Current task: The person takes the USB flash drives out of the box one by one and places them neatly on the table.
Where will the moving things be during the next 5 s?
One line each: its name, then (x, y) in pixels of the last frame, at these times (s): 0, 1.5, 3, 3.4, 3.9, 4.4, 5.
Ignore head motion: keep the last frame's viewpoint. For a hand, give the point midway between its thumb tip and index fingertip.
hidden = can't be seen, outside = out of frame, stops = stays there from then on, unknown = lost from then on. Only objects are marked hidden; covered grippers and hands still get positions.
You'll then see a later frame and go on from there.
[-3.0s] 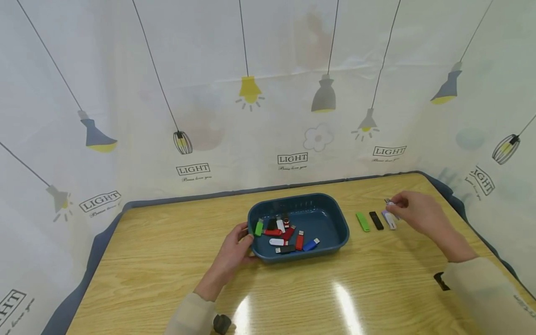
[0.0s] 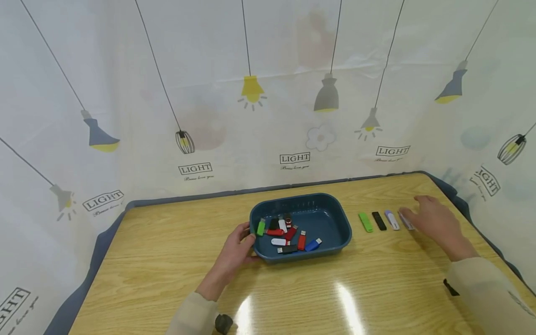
red USB flash drive: (301, 240) (301, 240) hidden hidden (313, 242) stops
right hand: (402, 202) (340, 201) (310, 250) (310, 248) (310, 236) (312, 239) (313, 240)

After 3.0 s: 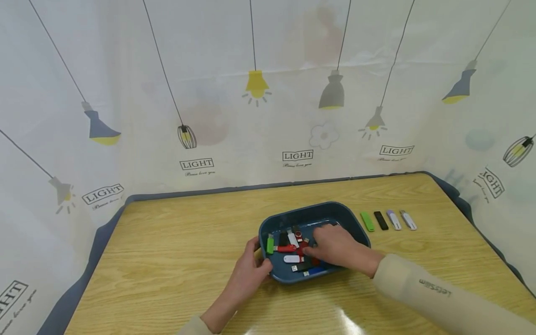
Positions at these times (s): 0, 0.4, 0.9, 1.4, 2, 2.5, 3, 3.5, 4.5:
red USB flash drive: hidden hidden (317, 241) (318, 242) (319, 241) (333, 230) (367, 218) (393, 210) (416, 212)
right hand: (311, 249) (311, 247) (311, 235) (313, 237) (315, 238) (326, 230) (357, 220) (381, 211) (404, 207)

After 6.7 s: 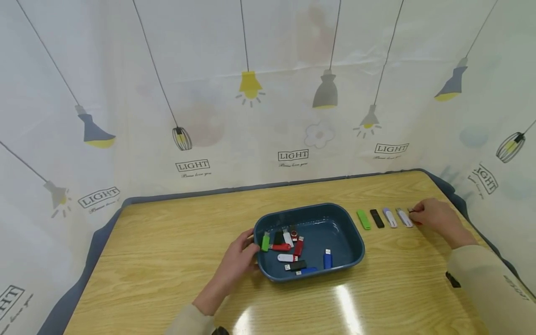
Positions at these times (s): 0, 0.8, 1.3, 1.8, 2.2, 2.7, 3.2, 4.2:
blue USB flash drive: (327, 260) (327, 260) (327, 260) (327, 260) (327, 260) (327, 260) (325, 257) (321, 251)
right hand: (407, 214) (409, 209) (404, 197) (370, 196) (344, 207) (324, 234) (324, 252) (317, 248)

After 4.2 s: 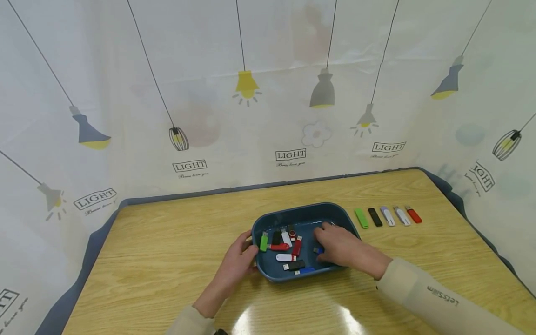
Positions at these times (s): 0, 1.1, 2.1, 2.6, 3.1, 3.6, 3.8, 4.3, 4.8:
blue USB flash drive: (319, 250) (331, 237) (380, 222) (374, 236) (373, 241) (373, 240) (373, 240) (374, 250) (374, 250)
right hand: (316, 247) (325, 235) (372, 225) (368, 236) (367, 240) (367, 241) (366, 242) (365, 233) (329, 218)

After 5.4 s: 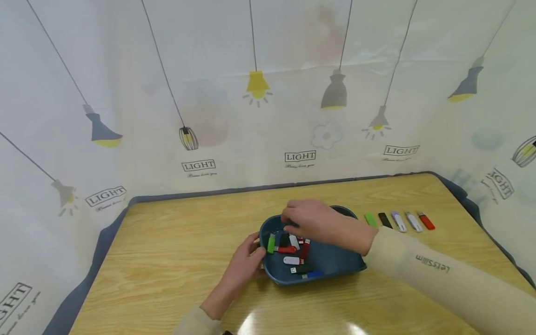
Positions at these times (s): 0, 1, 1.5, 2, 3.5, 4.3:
red USB flash drive: (286, 249) (280, 250) (280, 249) (280, 249) (303, 227) (360, 221)
right hand: (286, 225) (284, 247) (279, 248) (278, 247) (301, 229) (353, 222)

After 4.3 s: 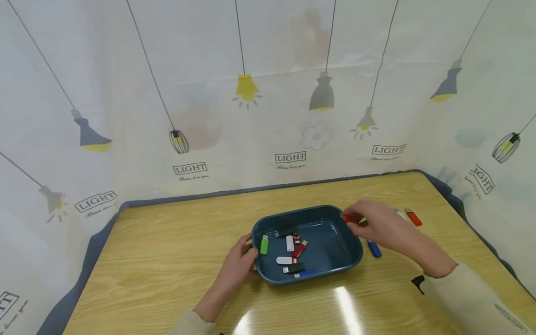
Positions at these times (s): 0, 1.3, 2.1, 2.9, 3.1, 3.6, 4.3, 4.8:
red USB flash drive: (348, 219) (389, 237) (388, 238) (388, 240) (391, 248) (391, 248) (391, 248) hidden
right hand: (343, 220) (380, 238) (380, 239) (380, 239) (382, 229) (385, 208) (346, 198) (304, 203)

